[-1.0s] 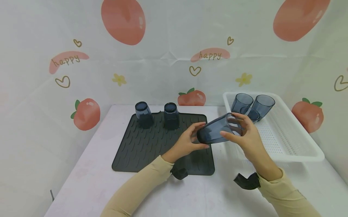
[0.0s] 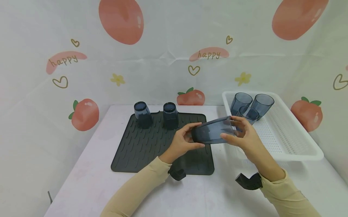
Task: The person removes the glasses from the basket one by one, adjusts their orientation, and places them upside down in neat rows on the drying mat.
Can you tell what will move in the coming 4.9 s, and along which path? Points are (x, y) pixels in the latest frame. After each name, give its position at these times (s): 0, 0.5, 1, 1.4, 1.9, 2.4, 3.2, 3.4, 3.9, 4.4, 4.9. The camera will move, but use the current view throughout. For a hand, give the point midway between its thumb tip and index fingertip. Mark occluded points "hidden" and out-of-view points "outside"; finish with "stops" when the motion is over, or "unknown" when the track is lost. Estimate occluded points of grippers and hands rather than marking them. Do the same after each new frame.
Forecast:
blue translucent glass: (214, 131) (210, 134) (205, 138) (198, 142) (196, 139) (194, 133) (194, 122) (194, 119) (194, 114) stops
left hand: (201, 135) (195, 131) (193, 129) (195, 132) (195, 130) (194, 126) (195, 114) (194, 110) (196, 105) stops
right hand: (226, 126) (221, 133) (213, 141) (213, 141) (213, 146) (212, 148) (203, 159) (202, 160) (201, 163) stops

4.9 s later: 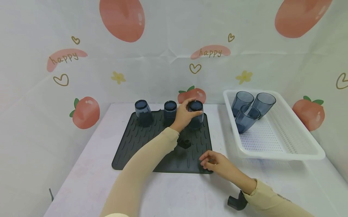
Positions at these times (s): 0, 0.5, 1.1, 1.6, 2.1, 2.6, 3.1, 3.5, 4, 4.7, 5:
right hand: (200, 163) (199, 164) (200, 165) (199, 165) (200, 161) (203, 152) (207, 136) (221, 122) (238, 108) (252, 96) (255, 95)

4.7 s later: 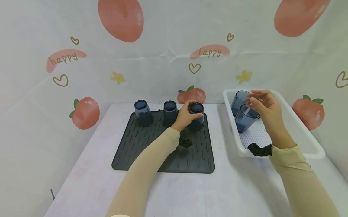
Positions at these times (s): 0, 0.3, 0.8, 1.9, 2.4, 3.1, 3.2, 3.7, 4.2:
right hand: (251, 95) (254, 94) (254, 96) (251, 100) (247, 102) (244, 107) (244, 108) (245, 109) (245, 110)

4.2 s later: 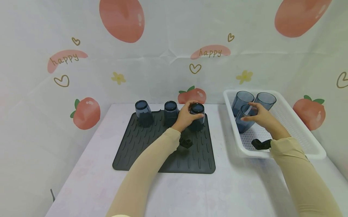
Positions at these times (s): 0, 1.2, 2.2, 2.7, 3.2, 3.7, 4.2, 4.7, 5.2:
blue translucent glass: (246, 119) (250, 122) (256, 118) (257, 114) (255, 113) (249, 116) (240, 122) (232, 127) (228, 130)
left hand: (199, 109) (199, 109) (200, 108) (198, 107) (197, 108) (195, 114) (198, 124) (201, 134) (203, 136)
right hand: (246, 110) (249, 113) (258, 108) (258, 105) (257, 105) (252, 108) (243, 115) (235, 121) (232, 124)

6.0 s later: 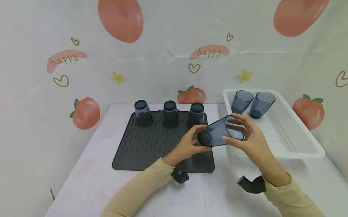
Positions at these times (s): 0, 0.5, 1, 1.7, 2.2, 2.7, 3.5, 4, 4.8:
blue translucent glass: (220, 131) (219, 132) (217, 133) (212, 136) (206, 141) (199, 142) (192, 140) (191, 139) (177, 136)
left hand: (207, 138) (207, 139) (204, 139) (198, 136) (195, 133) (196, 133) (191, 131) (189, 130) (175, 128)
right hand: (226, 126) (223, 127) (224, 129) (225, 136) (219, 142) (220, 144) (209, 160) (205, 167) (206, 168)

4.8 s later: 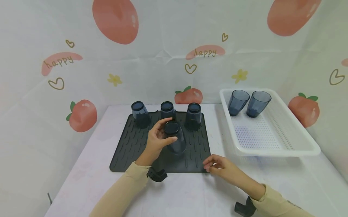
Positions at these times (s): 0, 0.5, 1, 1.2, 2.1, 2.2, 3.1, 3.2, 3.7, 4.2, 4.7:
blue translucent glass: (175, 137) (157, 135) (140, 135) (135, 136) (132, 140) stops
left hand: (172, 129) (153, 128) (135, 127) (130, 128) (127, 132) stops
right hand: (204, 168) (205, 167) (205, 167) (205, 167) (206, 167) (205, 167) (205, 166) (205, 166) (205, 163) (211, 153) (221, 130)

